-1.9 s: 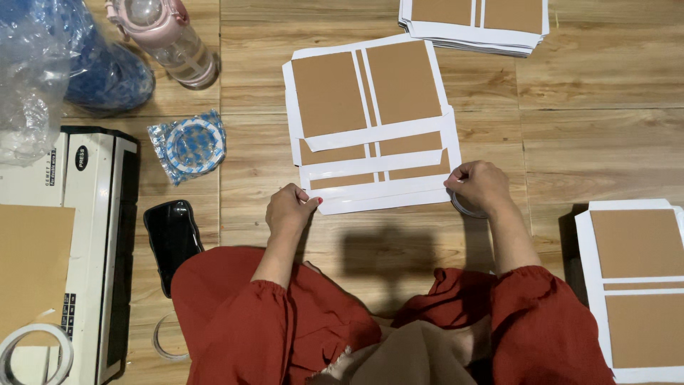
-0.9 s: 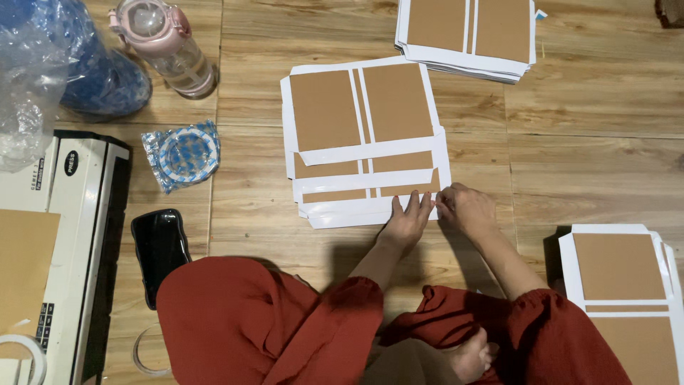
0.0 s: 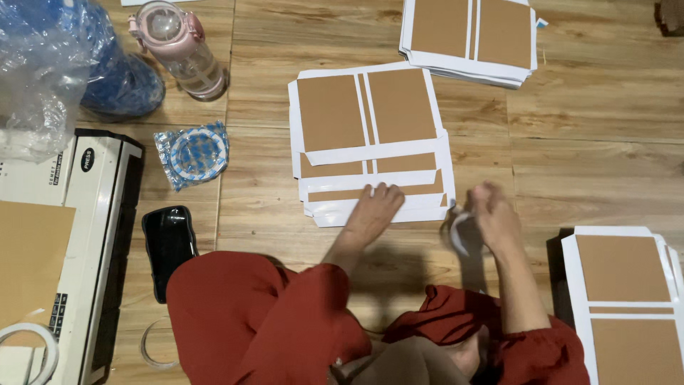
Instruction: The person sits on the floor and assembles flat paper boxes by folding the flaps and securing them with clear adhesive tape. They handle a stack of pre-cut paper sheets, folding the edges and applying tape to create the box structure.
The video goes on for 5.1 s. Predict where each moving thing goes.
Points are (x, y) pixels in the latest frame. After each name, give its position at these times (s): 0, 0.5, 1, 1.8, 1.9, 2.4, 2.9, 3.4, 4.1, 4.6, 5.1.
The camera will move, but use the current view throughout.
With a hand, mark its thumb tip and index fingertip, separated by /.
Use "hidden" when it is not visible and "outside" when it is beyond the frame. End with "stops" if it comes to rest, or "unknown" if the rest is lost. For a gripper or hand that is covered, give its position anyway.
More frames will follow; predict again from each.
thin, nearly used-up tape roll: (464, 233) (406, 248) (349, 251) (350, 247) (348, 247) (346, 247) (358, 251) (457, 230) (468, 236) (463, 235) (462, 256)
left hand: (394, 205)/(396, 197) (366, 185)/(368, 187) (323, 237)/(327, 236) (314, 230)/(317, 229) (316, 229)/(320, 229) (313, 228)/(314, 230) (315, 227)/(315, 231) (319, 229)/(317, 234) (318, 228)/(316, 232) (342, 224)/(320, 197) (427, 232)/(432, 214)
right hand: (476, 189)/(484, 185) (399, 228)/(404, 230) (329, 237)/(334, 236) (330, 223)/(335, 225) (327, 222)/(332, 224) (327, 224)/(333, 226) (335, 232)/(352, 210) (440, 222)/(448, 224) (448, 218)/(453, 218) (450, 215)/(451, 215) (454, 213)/(449, 210)

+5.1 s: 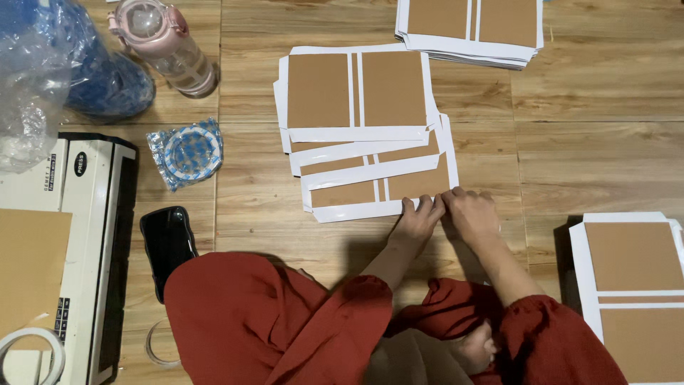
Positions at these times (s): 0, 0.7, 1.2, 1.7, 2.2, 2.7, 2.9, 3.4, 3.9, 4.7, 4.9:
thin, nearly used-up tape roll: (463, 247) (462, 282) (398, 243) (350, 238) (351, 238) (402, 237) (448, 220) (471, 223) (470, 224) (465, 226) (464, 227)
left hand: (427, 223)/(432, 204) (387, 202)/(387, 208) (363, 196)/(363, 189) (314, 223)/(316, 226) (311, 221)/(310, 227) (316, 222)/(313, 225) (316, 222)/(313, 226) (316, 221)/(315, 226) (316, 221)/(314, 227) (405, 218)/(420, 201) (362, 261)/(330, 220)
right hand: (456, 202)/(450, 200) (440, 224)/(452, 229) (382, 220)/(386, 224) (329, 217)/(330, 217) (329, 216)/(333, 218) (372, 226)/(380, 219) (425, 215)/(431, 211) (445, 206)/(450, 203) stops

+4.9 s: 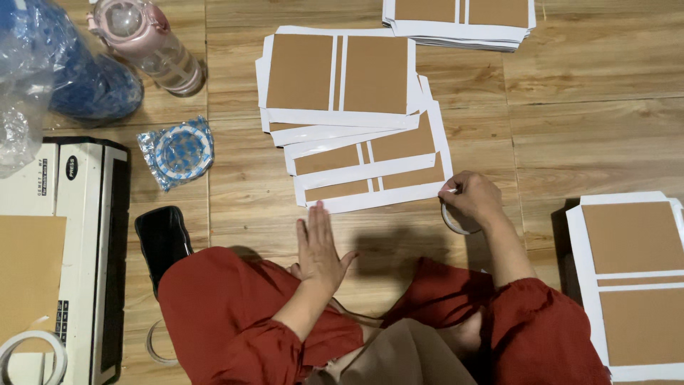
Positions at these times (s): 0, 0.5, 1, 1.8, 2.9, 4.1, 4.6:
thin, nearly used-up tape roll: (462, 215) (463, 216) (460, 228) (454, 248) (360, 236) (345, 228) (403, 220)
left hand: (359, 254)/(326, 213) (436, 196)/(433, 185) (431, 192)/(431, 189) (345, 220)/(344, 214) (311, 212)/(310, 216) (312, 219)/(310, 221) (312, 217)/(311, 222)
right hand: (445, 194)/(448, 192) (444, 199)/(447, 190) (448, 189)/(444, 187) (445, 188)/(456, 207) (342, 213)/(346, 217) (318, 207)/(326, 212) (377, 211)/(385, 205)

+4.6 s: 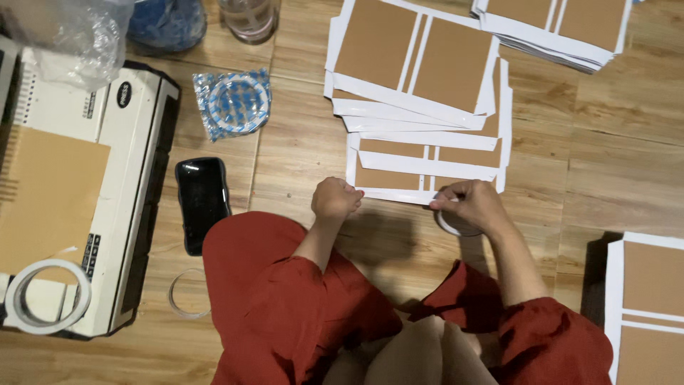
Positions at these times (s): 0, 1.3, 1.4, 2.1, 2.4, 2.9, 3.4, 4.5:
thin, nearly used-up tape roll: (458, 218) (514, 223) (513, 223) (510, 225) (510, 224) (541, 239) (454, 286) (392, 215)
left hand: (360, 196)/(357, 201) (398, 202)/(380, 166) (426, 241)/(442, 190) (496, 198)/(488, 198) (490, 197)/(485, 199) (465, 189)/(472, 187) (411, 192)/(418, 175) (352, 199)/(357, 198)
right hand: (434, 204)/(441, 200) (494, 200)/(498, 199) (495, 200)/(498, 200) (490, 203)/(495, 198) (495, 203)/(497, 197) (546, 192)/(547, 198) (435, 241)/(444, 227) (370, 191)/(373, 193)

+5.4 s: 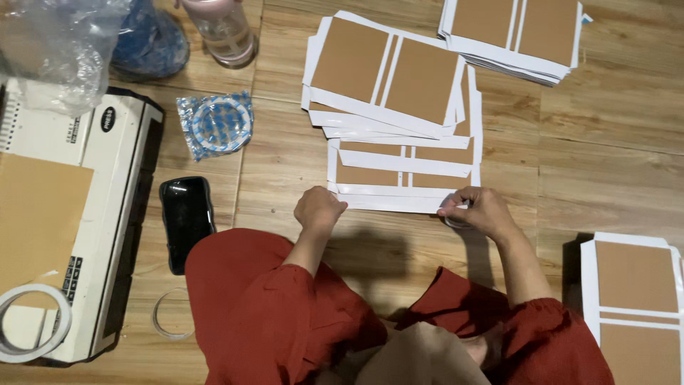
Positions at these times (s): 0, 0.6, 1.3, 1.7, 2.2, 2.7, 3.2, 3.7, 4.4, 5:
thin, nearly used-up tape roll: (457, 217) (461, 216) (451, 215) (446, 222) (500, 264) stops
left hand: (344, 206)/(335, 208) (343, 204)/(332, 193) (445, 208)/(444, 209) (450, 197)/(450, 196) (457, 187)/(453, 211) (448, 174)/(440, 161) (362, 208)/(361, 197) (361, 208)/(360, 196) (379, 214)/(382, 206) (360, 227)/(354, 221)
right hand: (440, 214)/(448, 211) (453, 212)/(453, 207) (449, 215)/(451, 206) (461, 202)/(467, 203) (495, 241)/(518, 214) (443, 211)/(454, 213) (443, 208)/(449, 208) (441, 209)/(447, 208) (437, 210)/(446, 214) (467, 216)/(479, 214)

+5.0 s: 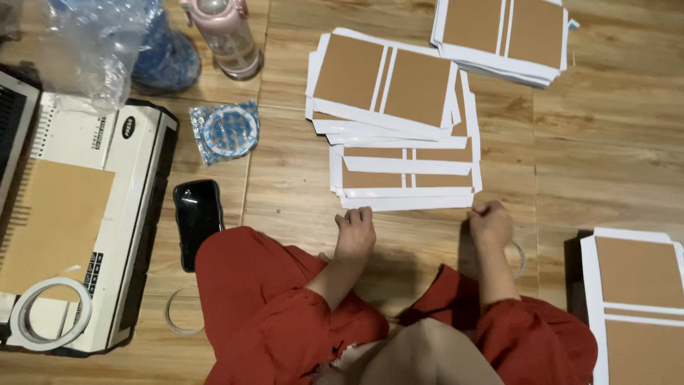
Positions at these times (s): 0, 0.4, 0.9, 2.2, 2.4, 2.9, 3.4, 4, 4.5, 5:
thin, nearly used-up tape roll: (508, 260) (457, 246) (244, 196) (244, 196) (244, 196) (244, 196) (244, 196) (244, 196) (244, 196) hidden
full white tape roll: (230, 132) (230, 132) (230, 132) (386, 240) (381, 249) (373, 249) (370, 254) (369, 247) (374, 224) (427, 226)
blue patterned plastic wrapper: (226, 133) (226, 133) (226, 133) (386, 239) (381, 249) (375, 248) (370, 254) (370, 255) (361, 217) (262, 177)
left hand: (363, 225)/(358, 219) (361, 202)/(350, 207) (216, 139)/(182, 150) (363, 234)/(362, 239) (373, 253)/(369, 241) (371, 245)/(366, 237) (375, 220)/(374, 228) (364, 207)/(367, 211) (330, 192)/(333, 200) (275, 155)/(234, 145)
right hand: (468, 214)/(481, 212) (474, 239)/(472, 229) (327, 245)/(326, 233) (374, 250)/(379, 237) (381, 248)/(387, 242) (382, 241)/(387, 233) (385, 237)/(387, 227) (378, 225)/(381, 218) (394, 224)/(390, 219) (467, 224)/(459, 223)

